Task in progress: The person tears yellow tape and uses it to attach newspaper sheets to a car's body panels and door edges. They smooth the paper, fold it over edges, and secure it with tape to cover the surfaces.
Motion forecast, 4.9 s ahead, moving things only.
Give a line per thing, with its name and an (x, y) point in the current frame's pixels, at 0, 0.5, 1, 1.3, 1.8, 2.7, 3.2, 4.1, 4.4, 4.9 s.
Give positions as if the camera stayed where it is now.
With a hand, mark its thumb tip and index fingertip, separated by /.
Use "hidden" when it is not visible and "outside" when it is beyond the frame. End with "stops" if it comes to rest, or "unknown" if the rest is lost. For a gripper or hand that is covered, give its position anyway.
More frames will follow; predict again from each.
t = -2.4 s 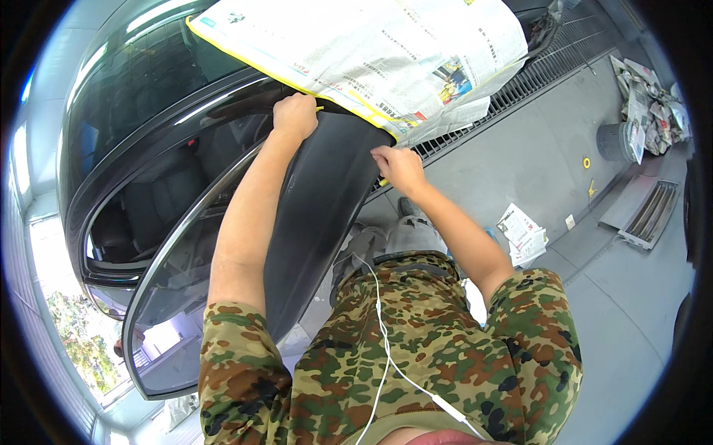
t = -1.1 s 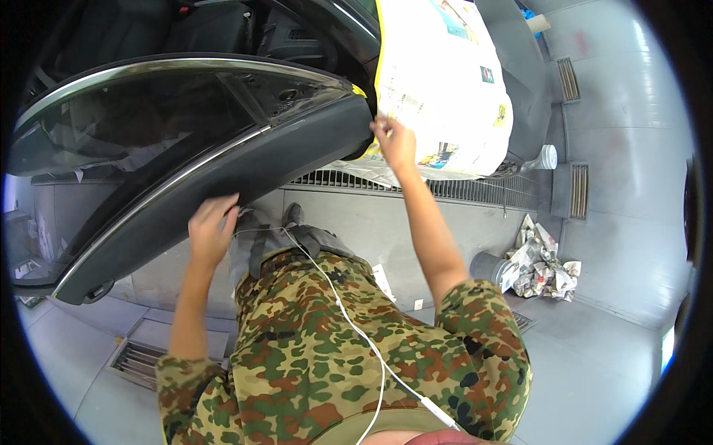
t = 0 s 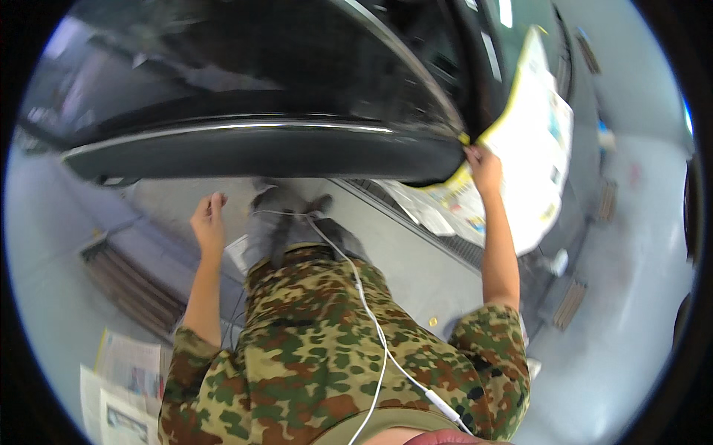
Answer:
black car front door: (256, 117) (249, 110) (233, 122) (229, 132) (219, 118) (172, 102) (158, 112) (186, 121) (211, 113) (273, 97)
yellow masking tape roll: hidden (419, 239) (375, 259) (363, 252) (311, 240) (215, 295) (215, 306) (219, 297) (201, 264) (173, 213)
left hand: (220, 194)/(222, 191) (116, 172)/(120, 182) (87, 172)/(98, 162) (82, 179)/(98, 168) (97, 162)/(109, 160) (107, 168)/(111, 150) (107, 174)/(108, 155) (124, 182)/(124, 166) (132, 176)/(131, 170) (156, 180)/(154, 179)
right hand: (467, 149)/(473, 154) (409, 215)/(414, 221) (367, 234)/(372, 239) (348, 229)/(355, 233) (290, 218)/(300, 224) (207, 264)/(219, 271) (209, 276)/(219, 285) (213, 265)/(223, 272) (198, 232)/(207, 237) (169, 188)/(181, 177)

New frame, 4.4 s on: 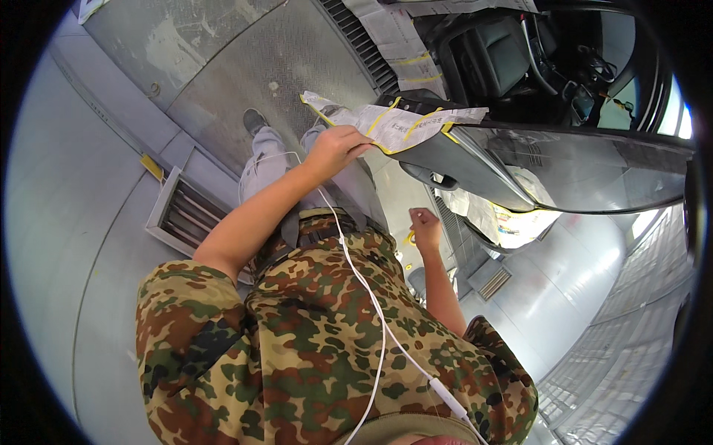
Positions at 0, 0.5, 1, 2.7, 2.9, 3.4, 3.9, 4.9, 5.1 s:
black car front door: (496, 167) (508, 159) (510, 155) (518, 169) (517, 170) (540, 119) (544, 105) (548, 113) (548, 124)
yellow masking tape roll: (412, 238) (419, 205) (415, 199) hidden hidden (468, 84) (480, 65) (465, 80) (473, 81)
left hand: (366, 149)/(366, 142) (345, 138)/(340, 135) (348, 119)/(355, 100) (418, 119)/(424, 95) (427, 110)/(427, 80) (289, 101)/(286, 88) (227, 148)/(225, 144) (207, 141)/(211, 146) (205, 120)/(209, 124)
right hand: (410, 212)/(411, 215) (419, 183)/(426, 174) (412, 177)/(419, 169) (413, 164)/(422, 158) (420, 156)/(429, 150) (481, 57)/(488, 59) (499, 39)/(501, 43) (479, 55)/(491, 51) (486, 59)/(500, 58)

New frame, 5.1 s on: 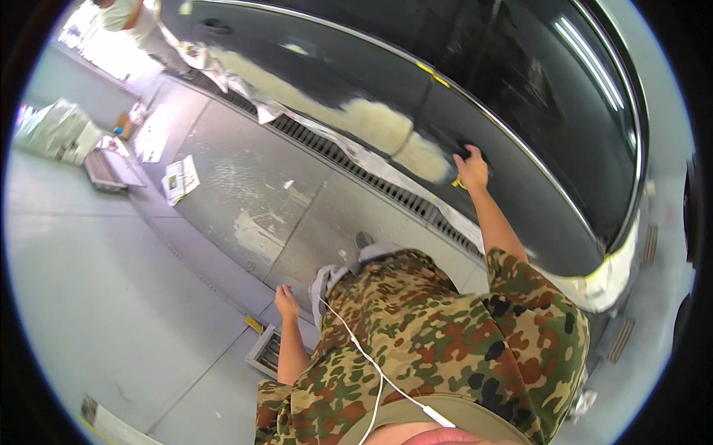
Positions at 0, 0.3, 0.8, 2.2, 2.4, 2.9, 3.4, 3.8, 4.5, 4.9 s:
black car front door: (535, 161) (532, 154) (525, 164) (517, 148) (519, 147) (502, 172) (468, 171) (463, 146) (447, 145) (406, 161)
yellow masking tape roll: (459, 181) (457, 177) (460, 198) (462, 183) (459, 190) (445, 233) (432, 252) (440, 215) (413, 240) (362, 222)
left hand: (285, 285)/(289, 289) (290, 283)/(295, 288) (301, 294)/(307, 300) (304, 286)/(307, 291) (303, 287)/(306, 291) (356, 200)/(346, 186) (368, 188)/(361, 177) (365, 152)/(359, 146) (310, 322)/(308, 327) (342, 269)/(345, 277)
right hand: (454, 157)/(466, 146) (450, 152)/(462, 147) (446, 169)/(457, 167) (451, 161)/(461, 149) (449, 167)/(458, 153) (434, 210)/(441, 188) (418, 228)/(423, 210) (423, 196)/(428, 183) (395, 219)/(395, 204) (336, 203)/(334, 182)

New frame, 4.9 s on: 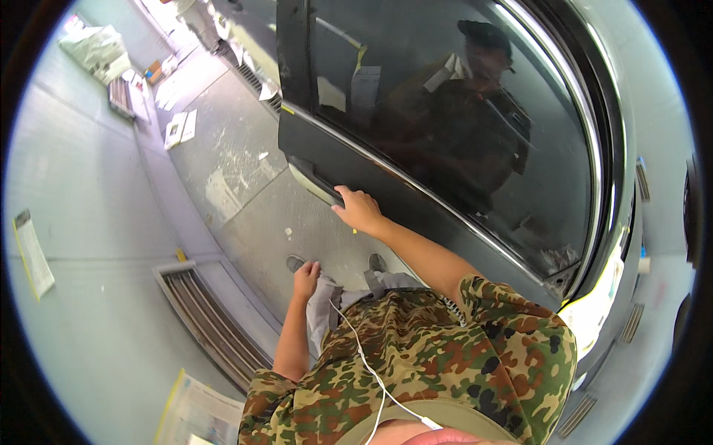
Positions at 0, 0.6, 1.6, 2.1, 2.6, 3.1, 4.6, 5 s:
black car front door: (423, 195) (302, 126) stops
yellow masking tape roll: (354, 229) (386, 262) (341, 246) (348, 256) (386, 261) (339, 271) (321, 267) (320, 265)
large newspaper sheet with photos and a yellow taped edge: (200, 414) (200, 414) outside outside (159, 440) (153, 429) (107, 393) (107, 393)
left hand: (315, 264)/(316, 271) (310, 340)/(317, 347) unknown
right hand: (335, 205)/(339, 184) (369, 258)/(369, 255) (326, 248)/(324, 244) (333, 254)/(332, 249) (374, 259)/(375, 256) (327, 268)/(326, 263) stops

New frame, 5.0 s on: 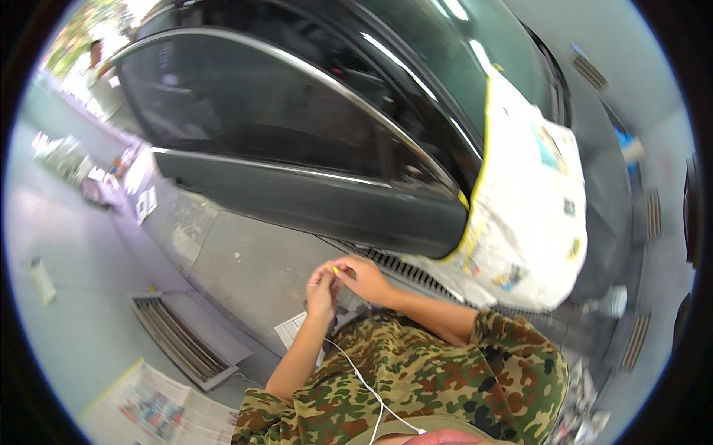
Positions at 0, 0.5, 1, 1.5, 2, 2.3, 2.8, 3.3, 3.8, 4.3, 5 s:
yellow masking tape roll: (335, 270) (308, 317) (319, 316) (348, 297) (314, 306) (319, 302) (396, 274) (335, 279) (348, 284) (370, 288) (355, 285)
left hand: (329, 269)/(331, 263) (296, 307)/(301, 299) (319, 297)/(324, 289) (329, 339)/(330, 355) (305, 395)/(310, 400) (273, 357)/(279, 363) (264, 327)/(267, 328) (262, 348)/(270, 351) (260, 346)/(265, 349) (271, 356)/(271, 358) (277, 369)/(280, 370)
right hand: (340, 273)/(334, 265) (311, 319)/(301, 315) (328, 328)/(318, 326) (350, 301)/(343, 294) (318, 309)/(310, 304) (319, 302)/(314, 297) (379, 272)/(380, 269) (326, 278)/(327, 274) (336, 282)/(338, 280) (358, 285)/(361, 284) (345, 283)/(347, 281)

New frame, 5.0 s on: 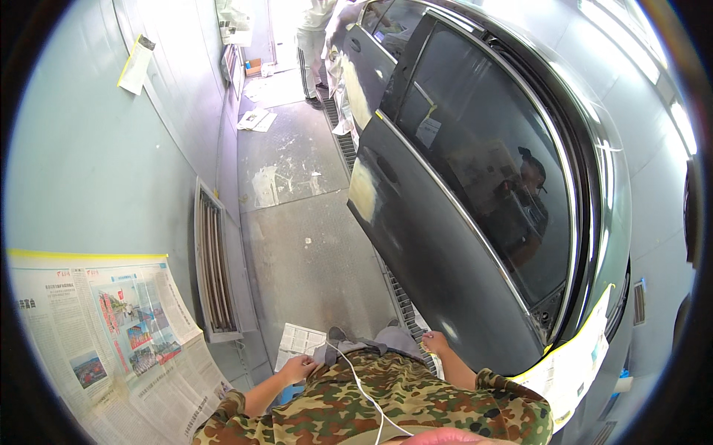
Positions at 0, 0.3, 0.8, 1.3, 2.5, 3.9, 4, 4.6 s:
left hand: (318, 363)/(313, 364) (314, 365)/(311, 372) (307, 369)/(309, 378) (319, 380)/(316, 383) (304, 377)/(293, 380) (309, 374)/(306, 373) (309, 374)/(305, 373) (306, 379)/(302, 379)
right hand: (421, 339)/(421, 339) (421, 346)/(421, 346) (420, 342)/(419, 341) (433, 345)/(433, 344) (424, 377)/(425, 378) (429, 382)/(426, 386) (429, 382)/(427, 387) (429, 369)/(429, 376)

